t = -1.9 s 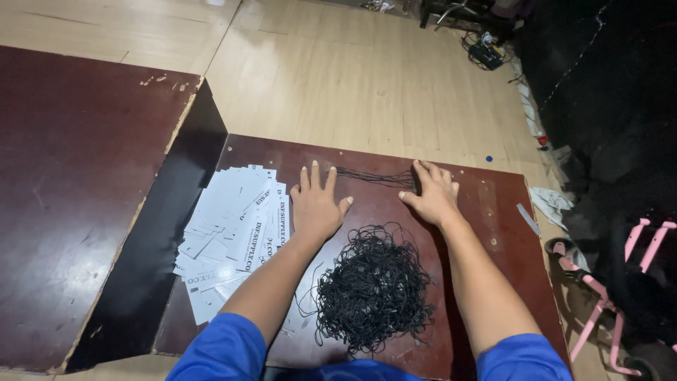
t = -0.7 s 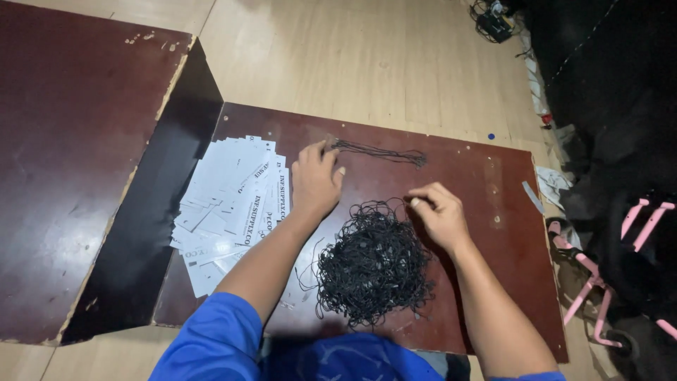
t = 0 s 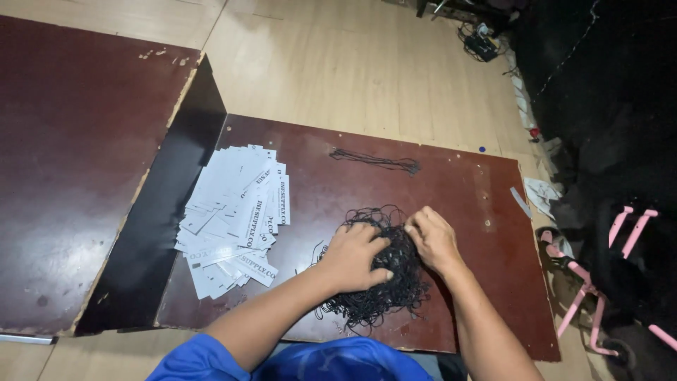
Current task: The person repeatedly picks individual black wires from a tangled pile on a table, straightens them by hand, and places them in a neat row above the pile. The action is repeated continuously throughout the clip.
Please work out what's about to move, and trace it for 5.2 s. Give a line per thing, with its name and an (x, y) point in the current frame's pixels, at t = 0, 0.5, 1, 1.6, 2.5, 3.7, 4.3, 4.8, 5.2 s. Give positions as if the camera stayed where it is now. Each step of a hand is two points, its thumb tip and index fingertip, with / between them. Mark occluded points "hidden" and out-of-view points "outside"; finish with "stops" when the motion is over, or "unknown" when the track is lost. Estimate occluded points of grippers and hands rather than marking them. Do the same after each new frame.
thin black wire: hidden (381, 215) (386, 219) (382, 216) (372, 192) (370, 197) (373, 194) (373, 192) (376, 180)
left hand: (389, 274)/(388, 243) (387, 229)/(383, 197) (375, 227)/(379, 220) (384, 231)/(385, 202) (336, 187)/(337, 191) (323, 188)/(331, 176) (331, 197)/(333, 181) (334, 198)/(330, 181) (341, 185)/(334, 170)
right hand: (407, 228)/(409, 226) (398, 212)/(395, 203) (406, 206)/(408, 199) (387, 216)/(389, 209) (419, 201)/(417, 194) (427, 199)/(423, 190) (411, 208)/(410, 203) (411, 210)/(414, 199) (400, 200)/(414, 184)

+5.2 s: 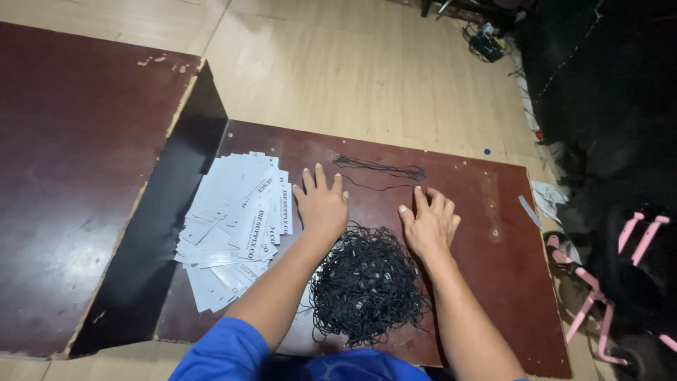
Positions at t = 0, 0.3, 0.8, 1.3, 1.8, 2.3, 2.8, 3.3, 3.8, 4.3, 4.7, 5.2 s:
thin black wire: (379, 188) (379, 181) (379, 174) stops
thin black wire: hidden hidden hidden hidden hidden (383, 220) (391, 225) (386, 218) (388, 215) (372, 211) (371, 204) (370, 196)
left hand: (343, 193)/(336, 178) (343, 187)/(335, 171) (351, 186)/(334, 166) (351, 186)/(334, 165) (345, 187)/(337, 161) (380, 238)/(378, 223) (380, 234)/(387, 230) (391, 241)/(383, 194) (367, 215)/(374, 212) (353, 207)/(363, 188) (339, 194)/(348, 184) (317, 188)/(321, 170)
right hand: (403, 209)/(417, 191) (402, 207)/(418, 189) (401, 204)/(420, 186) (403, 205)/(422, 184) (387, 236)/(390, 235) (397, 220)/(392, 212) (409, 213)/(405, 210) (399, 219)/(395, 214) (428, 205)/(428, 200) (391, 215)/(373, 205) (406, 208)/(402, 200) (422, 202)/(419, 192)

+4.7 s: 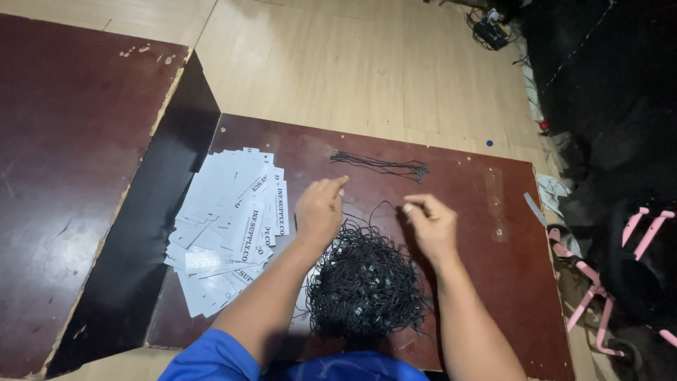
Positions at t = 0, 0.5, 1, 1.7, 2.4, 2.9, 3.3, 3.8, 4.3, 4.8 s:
thin black wire: (372, 203) (371, 195) (371, 196) (377, 186) (382, 176) stops
left hand: (339, 192)/(348, 182) (317, 186)/(320, 167) (325, 203)/(332, 190) (337, 196)/(332, 179) (357, 195)/(336, 169) (372, 202)/(360, 180) (353, 190)/(355, 178) (344, 215)/(359, 203) (374, 233)/(373, 232) (378, 231)/(383, 231)
right hand: (409, 207)/(405, 199) (426, 200)/(423, 190) (417, 215)/(412, 206) (415, 211)/(417, 198) (412, 204)/(426, 182) (392, 208)/(400, 186) (421, 201)/(419, 188) (399, 245)/(395, 236) (405, 228)/(403, 221) (402, 218)/(402, 202)

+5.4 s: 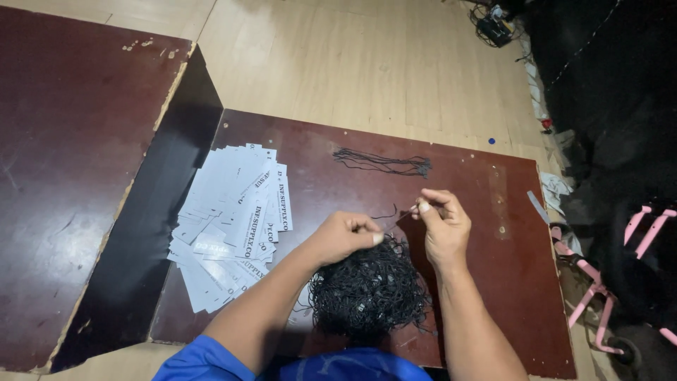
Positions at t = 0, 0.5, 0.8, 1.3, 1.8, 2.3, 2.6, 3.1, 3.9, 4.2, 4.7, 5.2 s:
thin black wire: (387, 225) (387, 196) (378, 215) (384, 194) (381, 195) (382, 194) (382, 195) (383, 178) (386, 174) (381, 173) (382, 168) hidden
left hand: (381, 240)/(382, 237) (343, 199)/(342, 199) (352, 204)/(346, 178) (345, 192)/(345, 191) (328, 194)/(336, 184) (335, 204)/(339, 187) (341, 205)/(341, 189) (346, 187)/(339, 173) (358, 187)/(338, 160) (364, 197)/(363, 178) (369, 198)/(358, 176) (339, 187)/(346, 180)
right hand: (421, 203)/(425, 191) (442, 197)/(448, 185) (425, 204)/(427, 190) (437, 198)/(435, 187) (445, 204)/(438, 194) (435, 211)/(427, 201) (431, 211)/(425, 202) (417, 204)/(427, 189) (417, 199)/(435, 178) (399, 202)/(394, 188) (390, 198)/(393, 180) (406, 242)/(404, 232)

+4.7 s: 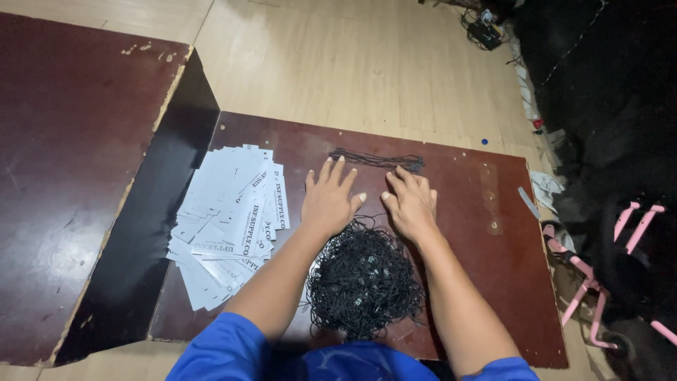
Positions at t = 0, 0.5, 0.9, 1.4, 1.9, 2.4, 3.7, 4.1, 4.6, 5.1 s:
thin black wire: hidden hidden hidden (398, 219) (383, 218) (401, 221) (377, 190) (379, 174) (380, 170) (378, 168)
left hand: (365, 194)/(353, 173) (334, 184)/(342, 177) (376, 221)/(391, 196) (397, 235)/(398, 219) (370, 212)/(366, 208) (398, 237)/(402, 239) (340, 201)/(331, 186) (348, 186)/(334, 167) (350, 183)/(335, 164) (357, 189)/(360, 170)
right hand: (385, 194)/(388, 177) (401, 237)/(400, 227) (393, 242)/(400, 238) (410, 207)/(402, 208) (408, 212)/(403, 206) (422, 203)/(428, 201) (425, 209)/(419, 202) (412, 202)/(423, 187) (408, 198)/(424, 181) (402, 201)/(406, 179)

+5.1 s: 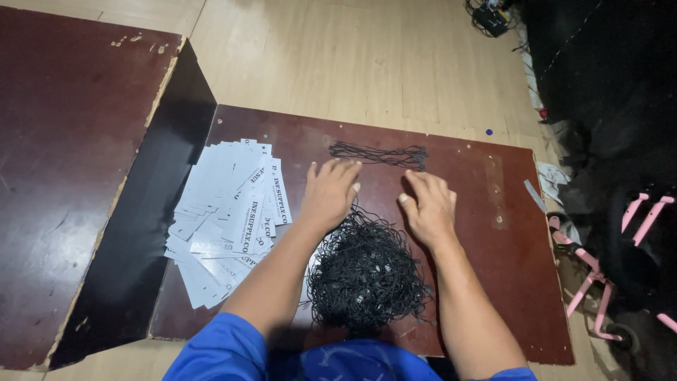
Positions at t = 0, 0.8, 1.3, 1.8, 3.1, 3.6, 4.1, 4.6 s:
thin black wire: hidden hidden (371, 217) (370, 220) (380, 181) (379, 179) (380, 165) (375, 163)
left hand: (357, 185)/(360, 165) (338, 225)/(335, 224) (366, 221)/(370, 211) (369, 217)/(374, 212) (322, 185)/(326, 173) (328, 189)/(333, 173) (350, 182)/(332, 160) (336, 179)/(326, 151)
right hand: (403, 196)/(407, 174) (402, 196)/(405, 180) (388, 213)/(387, 207) (372, 217)/(375, 224) (437, 197)/(434, 187) (422, 201)/(425, 190) (410, 194)/(426, 174) (416, 193)/(424, 172)

